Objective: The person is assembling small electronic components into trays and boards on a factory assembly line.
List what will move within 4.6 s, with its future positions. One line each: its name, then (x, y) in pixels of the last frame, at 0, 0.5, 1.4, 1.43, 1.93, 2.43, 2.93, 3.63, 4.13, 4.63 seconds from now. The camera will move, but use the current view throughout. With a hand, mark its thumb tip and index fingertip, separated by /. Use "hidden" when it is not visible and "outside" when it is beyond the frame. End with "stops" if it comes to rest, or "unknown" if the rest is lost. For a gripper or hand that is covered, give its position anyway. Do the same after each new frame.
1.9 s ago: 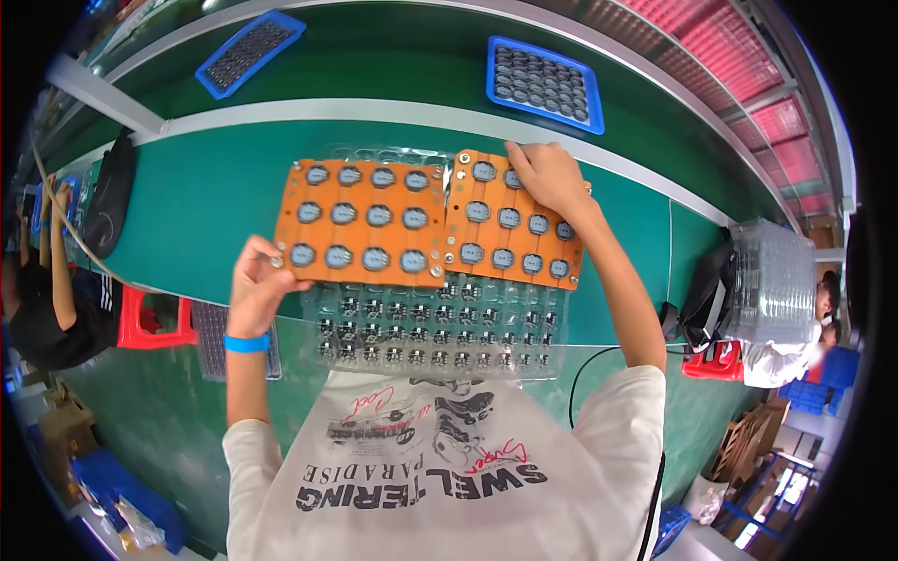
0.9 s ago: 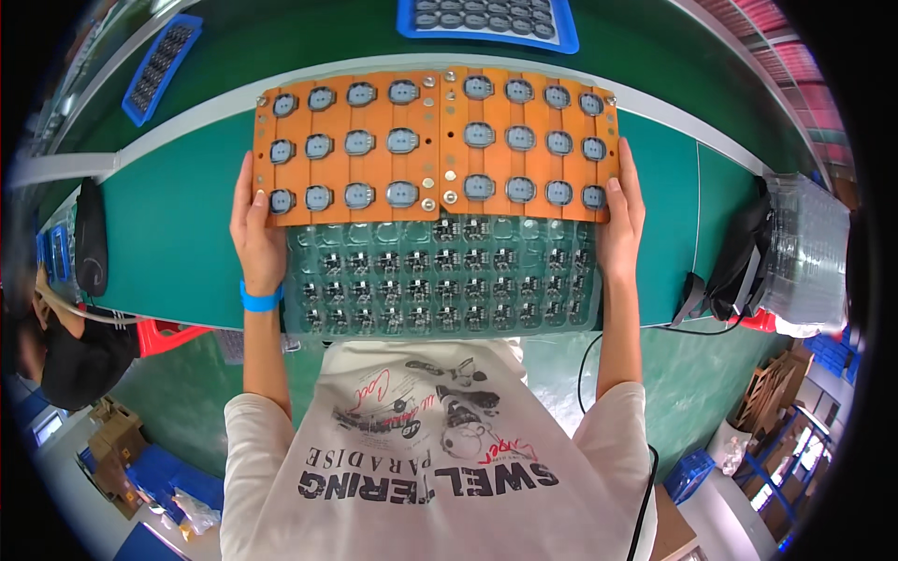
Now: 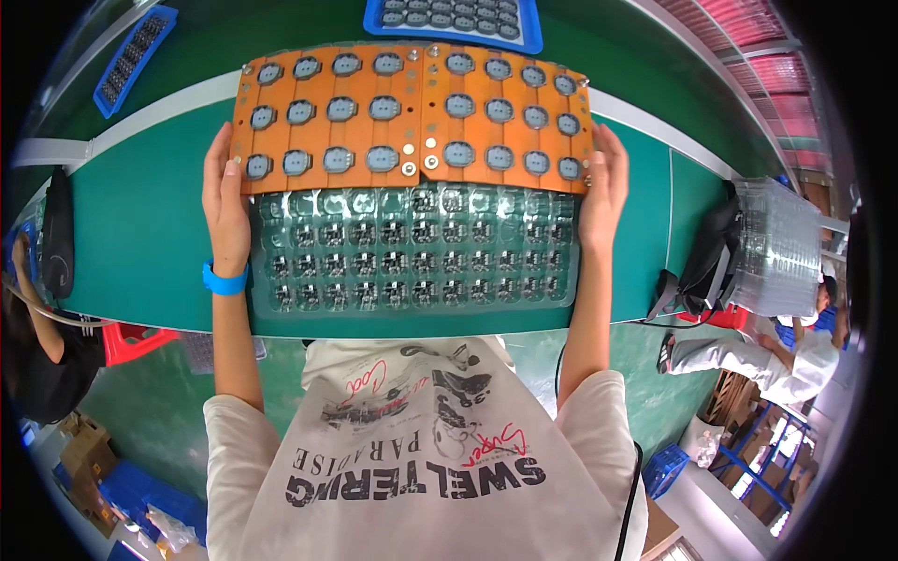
small round circuit board: hidden hidden (262, 151) (264, 150) (258, 164) (267, 165) (256, 171) stops
small round circuit board: hidden hidden hidden hidden hidden hidden hidden (335, 234) (261, 135) (269, 109)
small round circuit board: hidden hidden hidden hidden hidden hidden hidden (537, 234) (584, 118) (571, 118)
left hand: (227, 157)/(229, 124) (261, 303)/(259, 282) (253, 162)/(255, 157) (254, 163)/(256, 159) (253, 174)/(252, 171) (264, 173)/(262, 168) (255, 186)/(255, 170) (330, 248)/(329, 239) (247, 148)/(249, 137) (254, 117)/(258, 109)
right hand: (599, 151)/(603, 128) (575, 255)/(579, 238) (591, 179)/(588, 171) (593, 178)/(590, 170) (593, 176)/(590, 172) (598, 174)/(593, 169) (599, 192)/(601, 176) (546, 240)/(547, 229) (595, 123)/(593, 119) (589, 126)/(589, 117)

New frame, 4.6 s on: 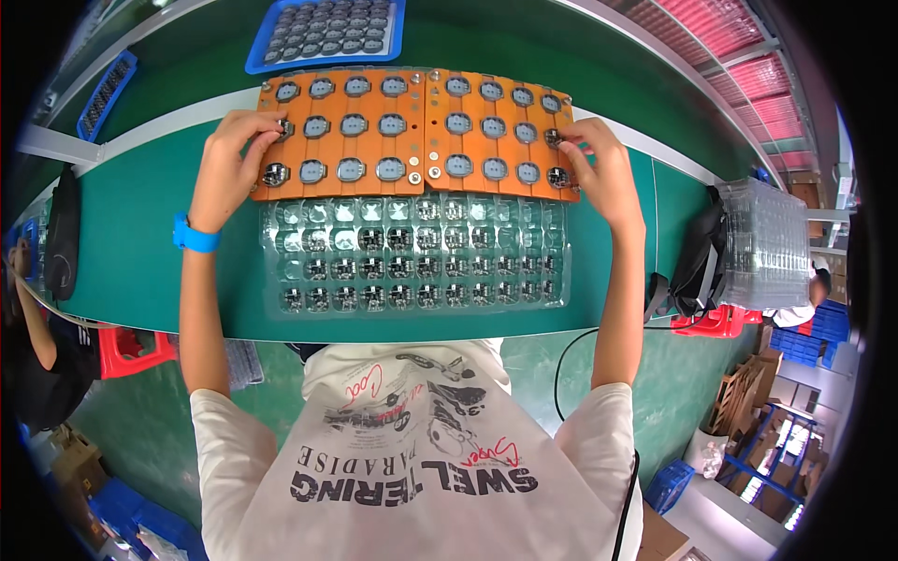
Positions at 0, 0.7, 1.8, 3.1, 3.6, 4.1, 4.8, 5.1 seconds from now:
small round circuit board: hidden hidden hidden hidden (373, 243) (352, 173) (329, 87) (331, 87)
left hand: (270, 133)/(274, 126) (267, 135)/(267, 127) (271, 145)/(266, 136) (272, 93)/(270, 91) (364, 264)/(356, 258) (304, 86)/(299, 82) (310, 90)/(314, 90) (304, 93)/(312, 91)
right hand: (570, 144)/(570, 137) (569, 135)/(568, 133) (570, 109)/(566, 105) (540, 101)/(534, 93) (542, 104)/(535, 98) (501, 165)/(499, 148) (444, 224)/(444, 220) (546, 135)/(547, 130)

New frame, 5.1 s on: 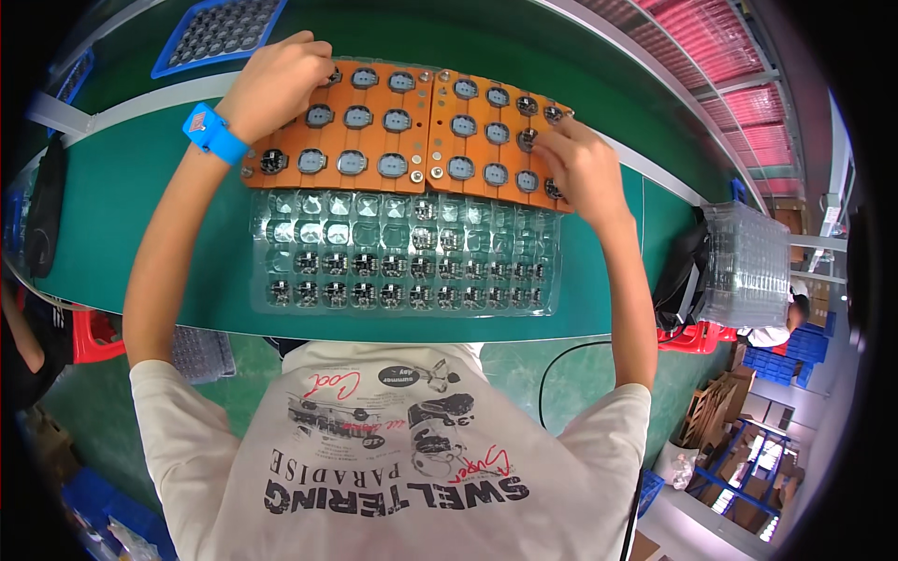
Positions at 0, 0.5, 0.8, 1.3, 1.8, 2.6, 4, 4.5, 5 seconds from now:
small round circuit board: hidden hidden (451, 237) (524, 177) hidden hidden (524, 178) stops
small round circuit board: hidden hidden hidden hidden hidden hidden (275, 287) (315, 158) (315, 158)
small round circuit board: hidden hidden hidden hidden hidden hidden (531, 191) (494, 131) (495, 131)
left hand: (305, 79)/(313, 78) (314, 70)/(315, 70) (316, 73)/(315, 70) (408, 249)/(406, 245) (340, 134)/(335, 128) (314, 114)/(312, 113) (264, 303)/(265, 287) (305, 164)/(305, 158) (293, 164)/(297, 161)
right hand: (545, 144)/(546, 138) (536, 145)/(537, 138) (461, 260)/(473, 251) (536, 188)/(537, 182) (503, 209)/(508, 194) (512, 180)/(513, 174) (552, 202)/(550, 193) (507, 134)/(509, 130) (511, 148)/(517, 141)

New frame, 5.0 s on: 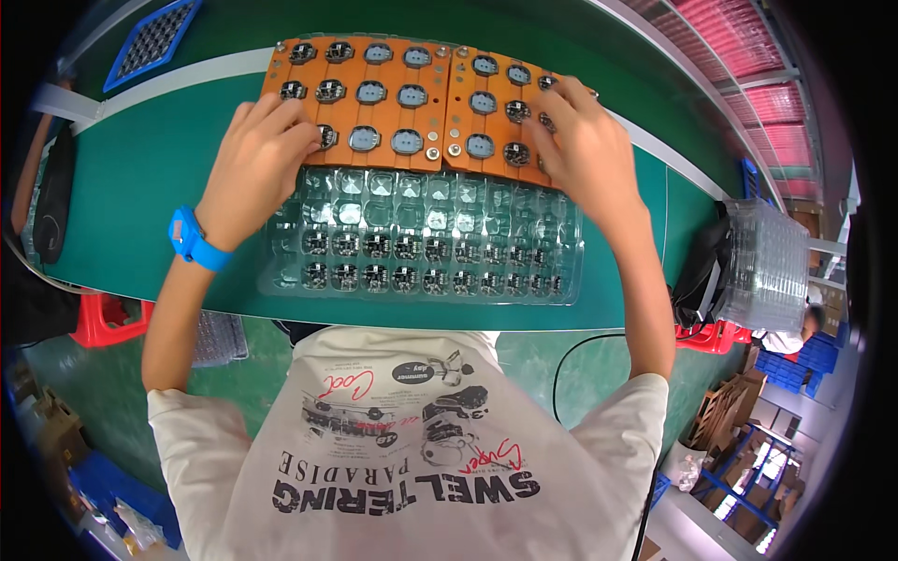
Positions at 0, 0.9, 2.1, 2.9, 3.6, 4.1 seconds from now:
small round circuit board: hidden hidden (493, 250) (486, 64) stops
left hand: (301, 145)/(305, 141) (295, 297)/(297, 276) (350, 145)/(355, 143) (321, 291)/(326, 268) (371, 69)/(368, 64) (372, 53)/(368, 46)
right hand: (535, 130)/(541, 124) (540, 81)/(534, 74) (504, 263)/(516, 260) (499, 68)/(495, 61) (444, 272)/(462, 265) (509, 139)/(511, 136)

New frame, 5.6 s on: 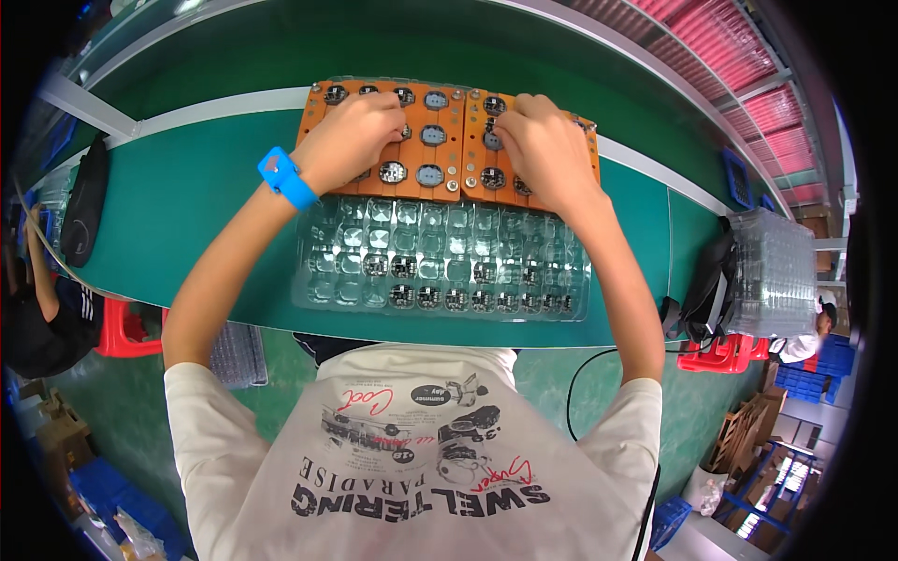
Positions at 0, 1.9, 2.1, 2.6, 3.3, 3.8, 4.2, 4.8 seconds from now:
small round circuit board: hidden (403, 266) (403, 266) (401, 265) (431, 135) stops
left hand: (392, 136)/(389, 132) (430, 95)/(423, 94) (431, 99)/(430, 92) (385, 277)/(376, 273) (424, 133)/(414, 131) (434, 127)/(427, 119) (451, 145)/(455, 94) (379, 123)/(380, 72)
right hand: (505, 137)/(505, 134) (455, 191)/(456, 192) (449, 179)/(445, 178) (437, 184)/(446, 175) (530, 288)/(535, 286) (516, 210)/(522, 170) (472, 143)/(492, 95) (531, 131)/(555, 94)

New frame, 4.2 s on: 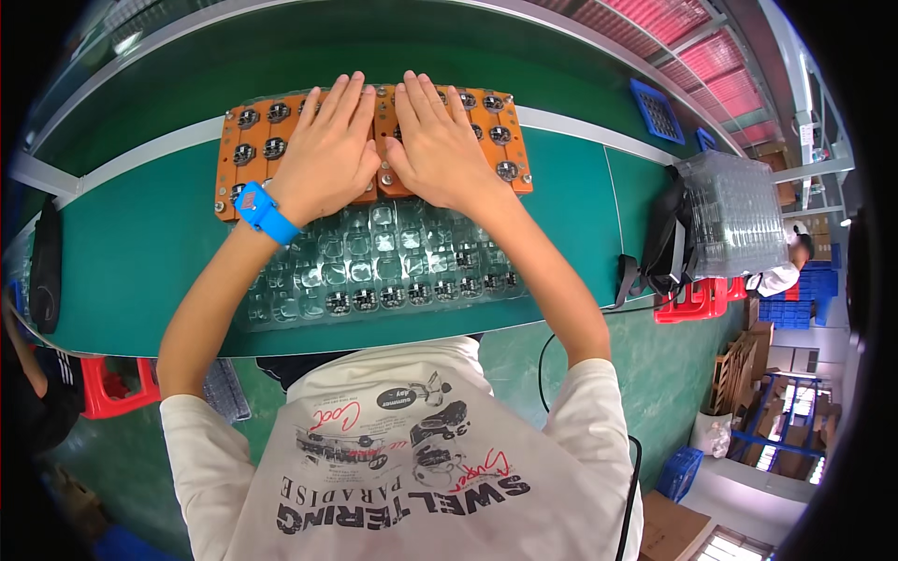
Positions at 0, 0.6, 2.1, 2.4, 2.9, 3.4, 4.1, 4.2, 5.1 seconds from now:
orange fixture board: (295, 149) (295, 149) (295, 149) (295, 149) (295, 149) (299, 146) (285, 70) stops
orange fixture board: (452, 139) (452, 139) (452, 139) (452, 139) (452, 139) (462, 136) (454, 64) (446, 67) (425, 68)
small round circuit board: hidden hidden hidden hidden hidden (238, 191) (242, 91) (246, 90) hidden
small round circuit board: (507, 171) (507, 171) (507, 171) (507, 171) (516, 170) (522, 170) (498, 82) (487, 83) hidden
small round circuit board: (244, 154) (244, 154) (244, 154) (244, 154) (245, 151) (245, 149) (245, 70) (250, 71) hidden
small round circuit board: (500, 135) (500, 135) (500, 135) (500, 135) (507, 133) (513, 133) (492, 60) (482, 62) hidden
small round circuit board: (248, 118) (248, 118) (248, 118) (248, 118) (249, 114) (249, 111) (251, 49) (255, 50) hidden
small round circuit board: (492, 102) (492, 102) (492, 102) (492, 102) (499, 101) (504, 100) (487, 41) (478, 42) hidden
small round circuit board: (278, 112) (278, 112) (278, 112) (278, 112) (279, 109) (280, 106) (274, 44) (278, 47) hidden
small round circuit board: hidden hidden hidden hidden hidden (474, 98) (464, 36) (455, 39) hidden
small round circuit board: hidden hidden hidden hidden hidden (485, 133) (468, 58) (459, 61) hidden
small round circuit board: hidden hidden hidden hidden hidden (493, 172) (472, 87) (462, 88) hidden
small round circuit board: (275, 147) hidden hidden hidden hidden (282, 145) (271, 68) (273, 71) hidden
small round circuit board: hidden hidden hidden hidden hidden (461, 174) (444, 87) (437, 91) hidden
small round circuit board: hidden hidden hidden hidden hidden (282, 188) (269, 95) (271, 96) hidden
small round circuit board: hidden hidden hidden hidden hidden (455, 135) (443, 62) (434, 67) hidden
small round circuit board: (305, 183) (305, 183) (305, 183) (305, 183) (305, 183) (315, 184) (295, 86) (295, 89) hidden
small round circuit board: (430, 99) (430, 99) (430, 99) (430, 99) (430, 99) (443, 99) (441, 35) (431, 42) hidden
small round circuit board: (401, 99) (401, 99) (401, 99) (401, 99) (401, 99) (411, 102) (417, 37) (408, 44) hidden
small round circuit board: (307, 107) (307, 107) (307, 107) (307, 107) (307, 107) (317, 105) (298, 42) (301, 46) hidden
small round circuit board: (409, 170) (409, 170) (409, 170) (409, 170) (409, 170) (423, 175) (418, 80) (410, 86) hidden
small round circuit board: hidden hidden hidden hidden hidden (315, 141) (296, 63) (298, 66) hidden
small round circuit board: (403, 132) (403, 132) (403, 132) (403, 132) (403, 132) (415, 135) (416, 54) (410, 61) hidden
small round circuit board: (339, 104) (339, 104) (339, 104) (339, 104) (339, 104) (348, 104) (323, 39) (324, 44) hidden
small round circuit board: (343, 179) (343, 179) (343, 179) (343, 179) (343, 179) (354, 182) (323, 85) (322, 88) hidden
small round circuit board: (343, 139) (341, 139) (341, 139) (341, 139) (341, 139) (351, 140) (322, 60) (322, 65) hidden
left hand: (369, 147)/(365, 95) (296, 139)/(291, 89) (305, 148)/(298, 98) (345, 150)/(345, 96) (296, 126)/(283, 79) (219, 145)/(228, 158) (227, 70)/(238, 71) (232, 69)/(241, 71) (228, 87)/(227, 81)
right hand: (389, 140)/(403, 89) (448, 117)/(469, 75) (414, 135)/(432, 86) (387, 144)/(406, 89) (455, 124)/(476, 77) (530, 122)/(517, 125) (505, 54)/(492, 54) (495, 55)/(484, 56) (468, 55)/(478, 61)

